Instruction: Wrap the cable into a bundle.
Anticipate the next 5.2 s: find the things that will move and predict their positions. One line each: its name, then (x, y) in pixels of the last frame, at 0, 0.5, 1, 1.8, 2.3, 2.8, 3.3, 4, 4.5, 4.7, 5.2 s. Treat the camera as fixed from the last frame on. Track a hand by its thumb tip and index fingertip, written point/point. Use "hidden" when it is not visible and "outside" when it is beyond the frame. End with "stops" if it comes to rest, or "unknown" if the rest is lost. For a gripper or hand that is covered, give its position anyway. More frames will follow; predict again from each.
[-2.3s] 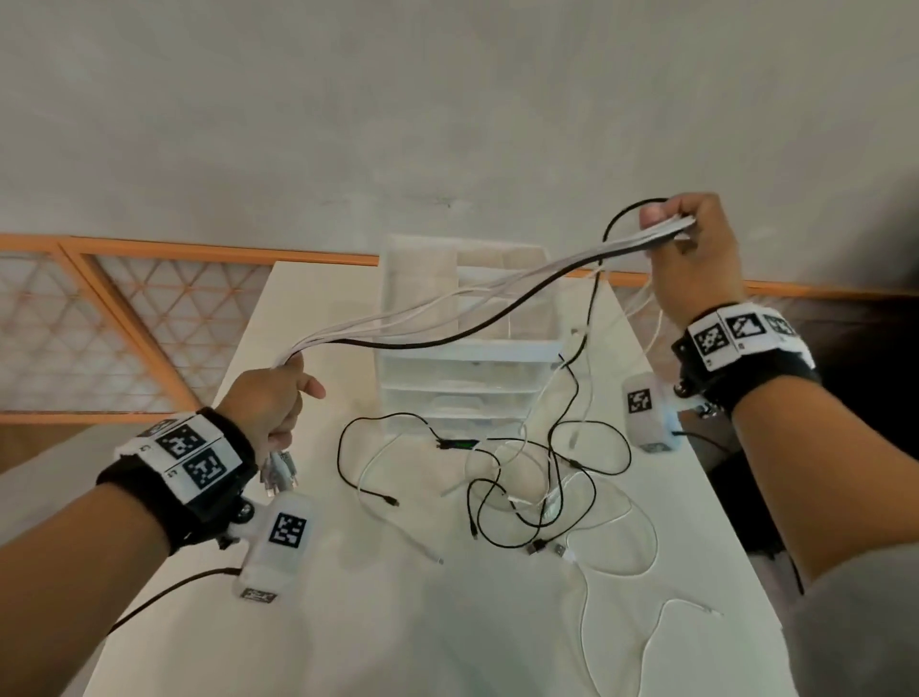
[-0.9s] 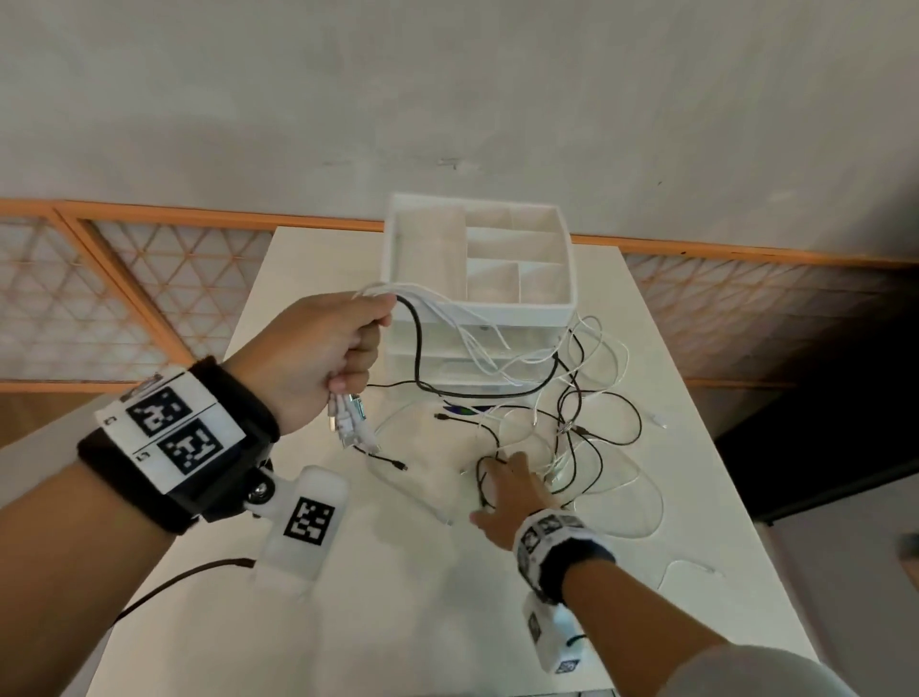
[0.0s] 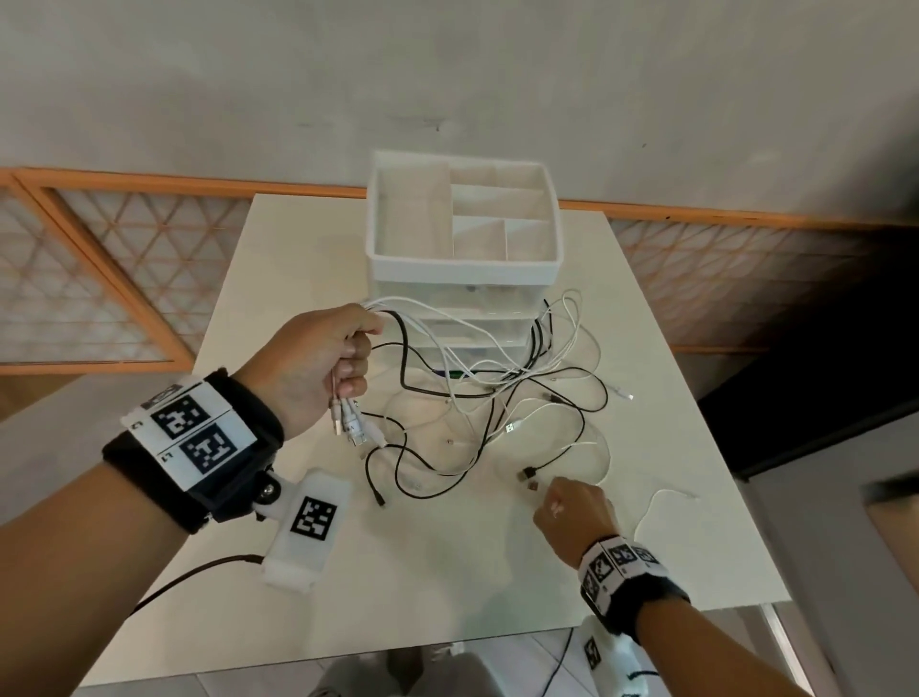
bunch of black and white cables: (459, 366) (401, 372) (426, 373) (440, 356) (435, 353) (435, 299) (449, 325) (458, 378) (461, 363) (462, 371) (422, 353)
left hand: (379, 326)/(372, 330) (390, 317)/(399, 337) (350, 339)/(354, 359) (395, 327)/(410, 349) (394, 321)/(399, 340) (368, 190)/(361, 219) (392, 233)/(396, 267) (367, 341)/(367, 383) (363, 317)/(363, 329) (378, 330)/(371, 341) (397, 318)/(406, 333)
right hand: (543, 511)/(546, 513) (423, 373)/(394, 373) (636, 247)/(614, 232) (468, 251)/(464, 259) (458, 298)/(452, 296) (609, 305)/(593, 314) (549, 314)/(554, 228) (567, 407)/(587, 337) (557, 467)/(553, 431) (543, 478)/(543, 476) (454, 386)/(440, 399)

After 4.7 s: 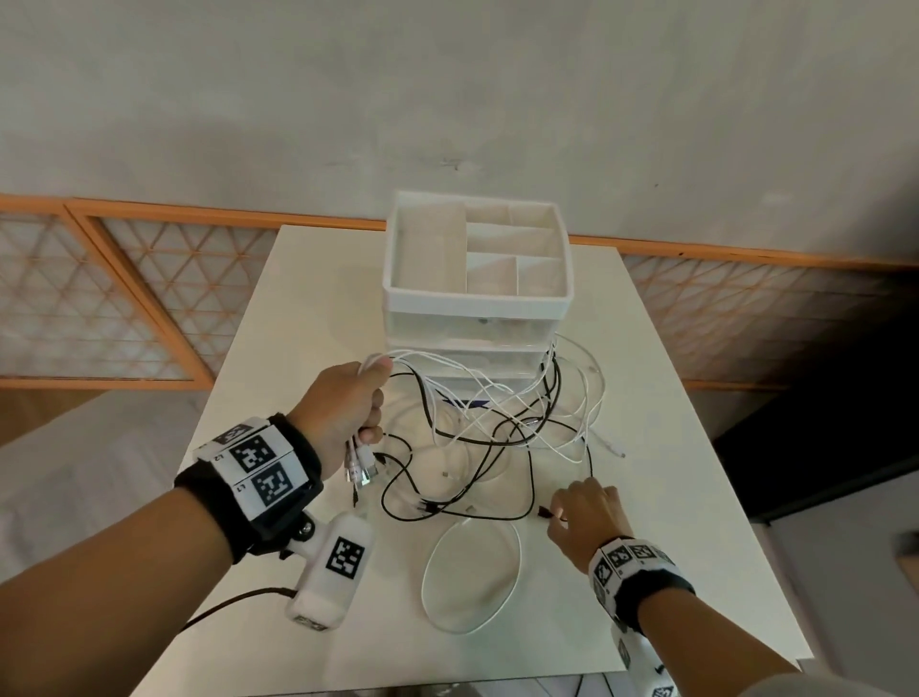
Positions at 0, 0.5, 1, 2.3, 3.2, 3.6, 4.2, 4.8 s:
bunch of black and white cables: (471, 402) (432, 384) (412, 428) (442, 372) (453, 390) (461, 391) (478, 391) (503, 396)
left hand: (392, 361)/(384, 371) (410, 350)/(418, 364) (434, 372)/(430, 404) (346, 265)/(354, 286) (327, 296)/(339, 338) (348, 308)/(361, 333) (391, 317)/(399, 350) (432, 417)/(432, 440)
right hand: (551, 514)/(552, 512) (462, 418)/(449, 430) (407, 424)/(427, 392) (552, 240)/(533, 280) (684, 308)/(669, 311) (652, 288)/(645, 282) (633, 345)/(635, 298) (573, 365)/(574, 351)

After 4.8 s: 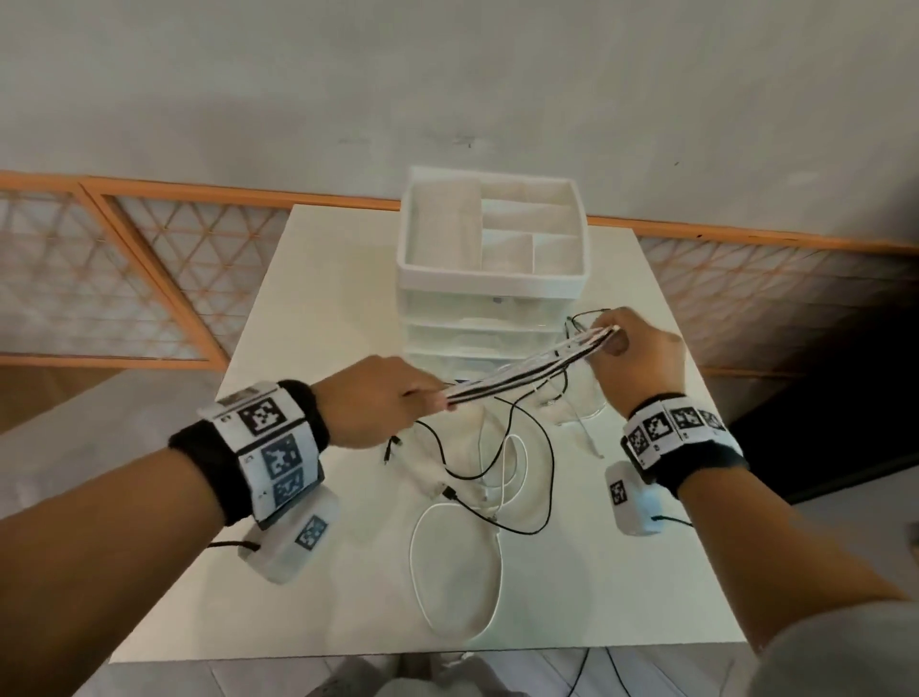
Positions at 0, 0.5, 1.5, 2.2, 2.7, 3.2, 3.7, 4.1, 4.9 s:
bunch of black and white cables: (517, 374) (506, 394) (471, 344) (486, 364) (504, 397) (504, 395) (487, 386) (485, 354) (474, 354)
left hand: (446, 393)/(446, 416) (423, 392)/(399, 420) (380, 248)/(335, 291) (388, 316)/(380, 338) (480, 364)/(487, 407) (400, 393)/(404, 422) (410, 363)/(414, 380) (473, 335)/(464, 361) (371, 262)/(330, 310)
right hand: (588, 345)/(590, 330) (499, 530)/(506, 526) (598, 364)/(597, 387) (620, 392)/(602, 347) (526, 406)/(518, 410) (487, 548)/(514, 547) (587, 401)/(583, 407) (449, 432)/(455, 429) (658, 318)/(660, 334)

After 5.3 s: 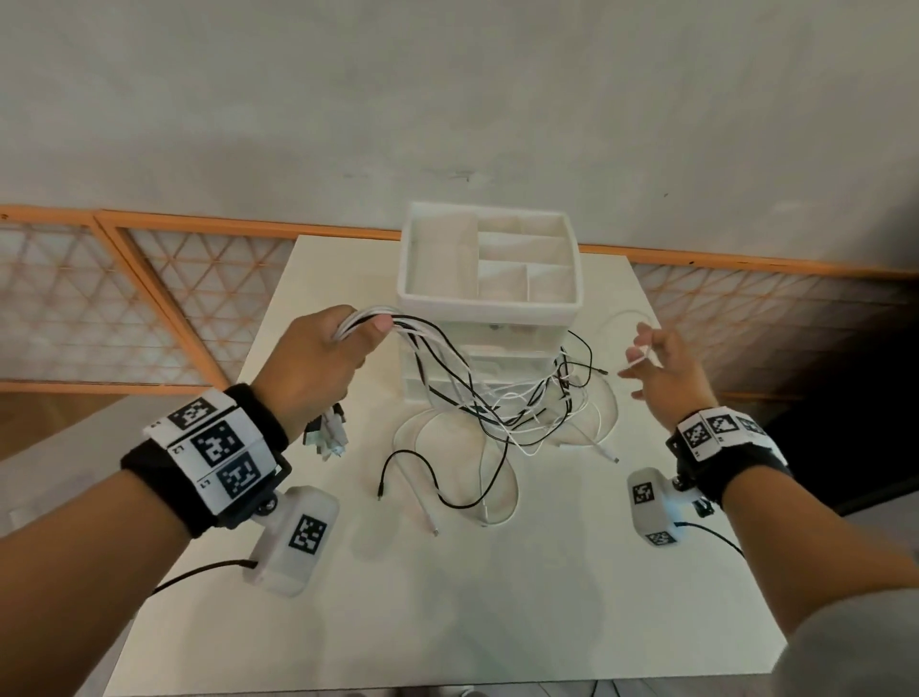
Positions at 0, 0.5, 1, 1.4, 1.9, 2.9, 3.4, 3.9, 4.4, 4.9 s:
bunch of black and white cables: (481, 388) (472, 389) (505, 369) (492, 394) (466, 381) (466, 336) (460, 361) (468, 390) (447, 392) (454, 379)
left hand: (385, 314)/(363, 349) (452, 340)/(440, 384) (408, 377)/(404, 414) (414, 386)/(385, 406) (368, 366)/(352, 379) (350, 238)/(353, 256) (324, 266)/(327, 287) (337, 307)/(340, 330) (371, 338)/(376, 354) (403, 323)/(401, 342)
right hand: (629, 355)/(629, 342) (458, 407)/(477, 320) (606, 350)/(615, 319) (504, 495)/(520, 490) (584, 287)/(587, 287) (572, 492)/(564, 506) (649, 460)/(636, 455) (628, 375)/(610, 332) (555, 404)/(536, 351) (513, 393)/(510, 406)

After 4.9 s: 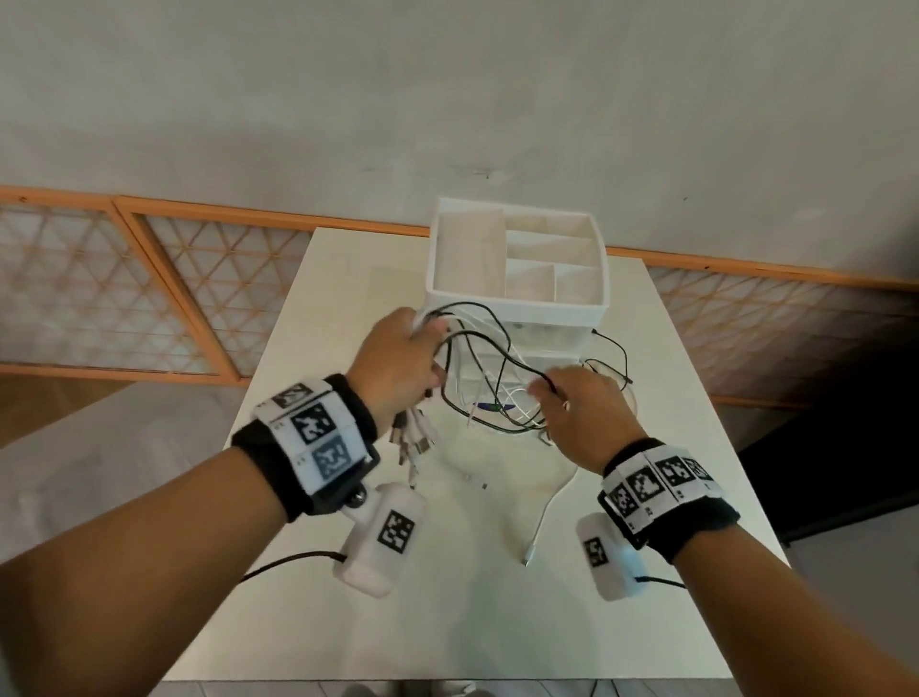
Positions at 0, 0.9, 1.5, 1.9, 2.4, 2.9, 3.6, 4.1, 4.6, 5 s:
bunch of black and white cables: (485, 377) (510, 402) (497, 400) (494, 387) (499, 387) (489, 367) (517, 396) (522, 383) (512, 376) (500, 414)
left hand: (438, 319)/(436, 338) (447, 360)/(443, 378) (436, 352)/(430, 365) (433, 351)/(433, 367) (443, 347)/(450, 357) (472, 320)/(467, 339) (441, 355)/(392, 380) (413, 302)/(389, 353) (401, 272)/(405, 325) (490, 384)/(458, 421)
right hand: (541, 392)/(538, 406) (727, 232)/(691, 246) (546, 376)/(559, 352) (525, 310)/(534, 331) (526, 348)/(539, 281) (495, 339)/(506, 320) (654, 325)/(658, 332) (736, 219)/(690, 248) (626, 440)/(596, 402) (456, 439)/(479, 360)

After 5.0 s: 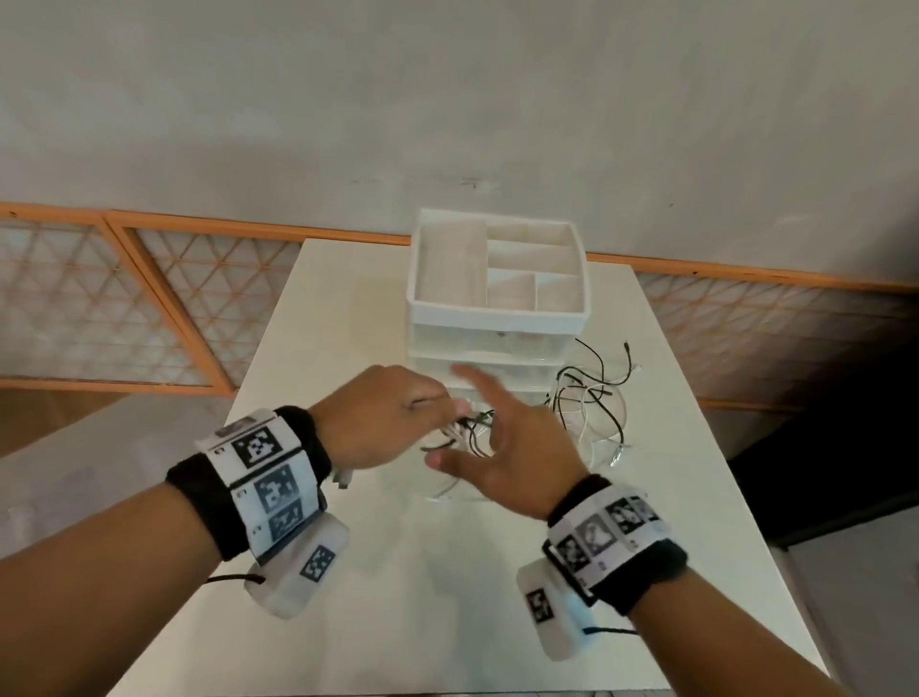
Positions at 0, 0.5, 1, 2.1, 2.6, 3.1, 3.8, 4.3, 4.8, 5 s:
bunch of black and white cables: (474, 424) (506, 420) (479, 471) (454, 451) (468, 429) (480, 419) (491, 342) (509, 373) (485, 380) (475, 395)
left hand: (463, 395)/(433, 431) (400, 437)/(393, 456) (432, 482)/(436, 497) (429, 491)/(413, 360) (477, 384)/(443, 445) (424, 378)/(379, 420) (338, 250)/(347, 276) (389, 313)/(386, 343) (382, 262)/(391, 291) (423, 294)/(418, 328)
right hand: (432, 450)/(456, 370) (576, 423)/(567, 371) (503, 472)/(488, 456) (446, 459)/(458, 475) (445, 441)/(457, 424) (505, 442)/(535, 447) (615, 409)/(619, 414) (718, 255)/(706, 254) (581, 511)/(566, 468) (553, 417)/(544, 367)

